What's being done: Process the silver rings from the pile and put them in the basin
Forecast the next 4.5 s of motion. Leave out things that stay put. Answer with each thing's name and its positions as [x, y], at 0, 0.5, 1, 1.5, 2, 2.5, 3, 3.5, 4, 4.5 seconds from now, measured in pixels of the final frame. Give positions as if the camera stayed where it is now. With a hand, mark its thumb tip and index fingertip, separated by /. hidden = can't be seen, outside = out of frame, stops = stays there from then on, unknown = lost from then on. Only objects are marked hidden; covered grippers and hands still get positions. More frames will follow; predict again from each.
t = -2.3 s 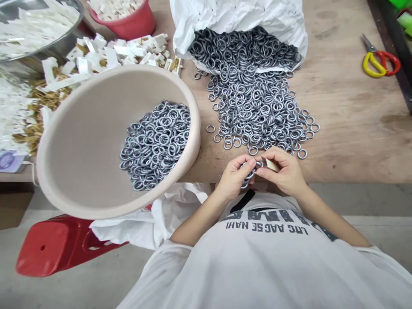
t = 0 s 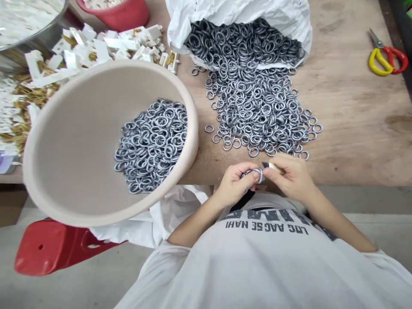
small knife with cream handle: [272, 167] [268, 154] [171, 133] [261, 132] [274, 128] [262, 128] [270, 120] [260, 129] [262, 122] [270, 126]
bunch of silver rings: [253, 175] [246, 168] hidden hidden hidden hidden hidden hidden hidden hidden
bunch of silver rings: hidden hidden hidden hidden hidden [228, 137] [259, 127] [253, 129] [254, 131] [256, 139]
left hand: [260, 172]/[260, 177] [255, 169]/[255, 166] [137, 156]/[130, 130] [235, 148]/[231, 134] [223, 146]/[227, 128] [228, 142]/[231, 142] [259, 129]/[260, 134] [252, 128]/[253, 134] [253, 134]/[255, 139] [254, 146]/[254, 150]
right hand: [263, 173]/[273, 177] [255, 158]/[251, 161] [155, 140]/[153, 132] [248, 136]/[247, 133] [264, 131]/[259, 131] [253, 131]/[248, 130] [262, 120]/[256, 122] [256, 133]/[260, 138] [261, 122]/[266, 132] [260, 125]/[266, 135]

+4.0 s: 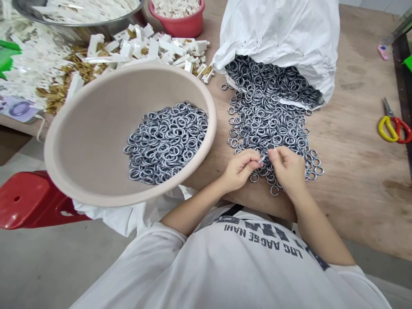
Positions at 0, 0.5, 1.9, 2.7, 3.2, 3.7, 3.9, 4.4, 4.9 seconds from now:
small knife with cream handle: [270, 153] [276, 159] [274, 163] [264, 166] [260, 170] [258, 173] [258, 172] [268, 156] [263, 165]
bunch of silver rings: [261, 160] [261, 168] [262, 170] [253, 163] [253, 164] [248, 165] [250, 166] [260, 184] [239, 168]
left hand: [259, 163]/[260, 166] [258, 175]/[256, 177] [262, 165]/[258, 176] [255, 157]/[251, 170] [256, 161]/[251, 171] [249, 160]/[247, 171] [251, 162]/[249, 172] [257, 172]/[253, 185] [244, 168]/[244, 173]
right hand: [269, 153]/[271, 162] [268, 157]/[270, 165] [261, 173]/[261, 165] [259, 170]/[261, 169] [254, 173]/[260, 175] [251, 178]/[255, 177] [251, 178]/[255, 176] [265, 159]/[268, 167] [250, 172]/[254, 167]

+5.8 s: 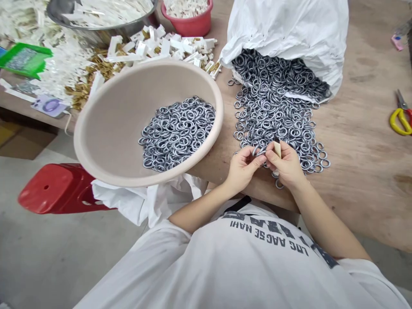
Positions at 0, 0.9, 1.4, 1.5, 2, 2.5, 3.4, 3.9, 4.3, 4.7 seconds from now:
small knife with cream handle: [277, 148] [274, 148] [265, 155] [264, 155] hidden hidden [270, 155] [276, 153] [271, 154] [271, 154]
bunch of silver rings: [257, 154] [261, 158] [253, 152] [252, 152] [258, 163] [247, 160] [252, 154] stops
left hand: [267, 158]/[263, 159] [267, 163]/[267, 165] [259, 160]/[258, 161] [259, 161]/[258, 160] [258, 169]/[259, 172] [250, 166]/[246, 164] [258, 158]/[257, 165] [258, 160]/[263, 165] [262, 164]/[261, 167] [261, 164]/[262, 165]
right hand: [265, 151]/[268, 153] [264, 152]/[267, 154] [261, 159]/[261, 163] [261, 160]/[260, 163] [266, 150]/[265, 159] [269, 148]/[268, 157] [260, 157]/[261, 161] [265, 154]/[263, 157] [259, 158]/[260, 158] [260, 156]/[260, 157]

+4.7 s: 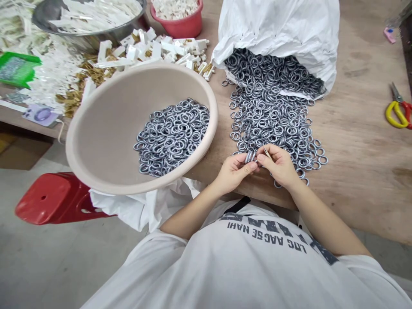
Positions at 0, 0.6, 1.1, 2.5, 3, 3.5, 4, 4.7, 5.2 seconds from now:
small knife with cream handle: [267, 154] [261, 152] [258, 156] [258, 156] [258, 156] [258, 157] [265, 151] [252, 157] [268, 159]
bunch of silver rings: [250, 157] [246, 154] [247, 157] [249, 157] [249, 157] [249, 157] [234, 152] [225, 155] [233, 158]
left hand: [258, 165]/[259, 165] [253, 161]/[252, 164] [254, 163]/[253, 167] [256, 163]/[255, 168] [256, 164]/[255, 168] [256, 164]/[255, 168] [239, 156]/[242, 155] [231, 158]/[234, 155] [242, 167]/[242, 160]
right hand: [257, 156]/[257, 157] [256, 155]/[254, 152] [253, 159]/[252, 157] [253, 159]/[255, 161] [253, 159]/[255, 162] [253, 159]/[255, 162] [258, 153]/[260, 148] [250, 159]/[251, 156] [253, 161]/[252, 157]

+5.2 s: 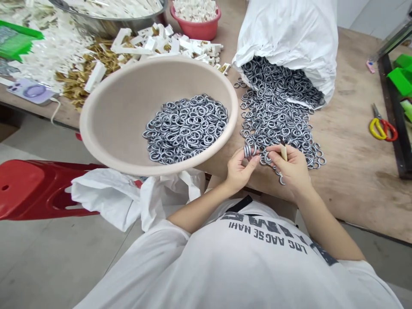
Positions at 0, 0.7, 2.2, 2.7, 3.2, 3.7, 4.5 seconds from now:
small knife with cream handle: [284, 151] [278, 166] [270, 163] [279, 161] [274, 168] [271, 171] [270, 168]
bunch of silver rings: [249, 150] [257, 162] [245, 154] [251, 155] [260, 164] [260, 164] [258, 159]
left hand: [258, 158]/[257, 153] [264, 170]/[262, 172] [252, 157]/[251, 161] [259, 164]/[254, 164] [264, 171]/[253, 172] [261, 168]/[252, 172] [261, 166]/[255, 169]
right hand: [270, 152]/[268, 149] [266, 164]/[268, 163] [267, 163]/[269, 159] [276, 162]/[277, 156] [269, 169]/[268, 163] [263, 173]/[264, 165] [263, 172]/[263, 162]

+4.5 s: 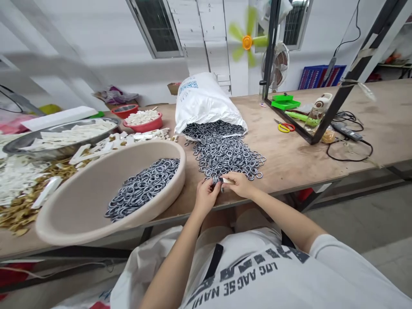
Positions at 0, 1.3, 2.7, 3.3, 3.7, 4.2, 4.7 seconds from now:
small knife with cream handle: [225, 180] [233, 176] [227, 183] [231, 176] [229, 171] [230, 173] [230, 183]
left hand: [220, 183]/[218, 189] [226, 182]/[226, 184] [216, 179]/[221, 184] [223, 182]/[225, 187] [225, 185]/[222, 184] stops
right hand: [222, 186]/[218, 179] [226, 178]/[226, 176] [222, 186]/[224, 183] [225, 180]/[227, 178] [221, 175]/[225, 174] [225, 176]/[226, 176] [226, 186]/[228, 184]

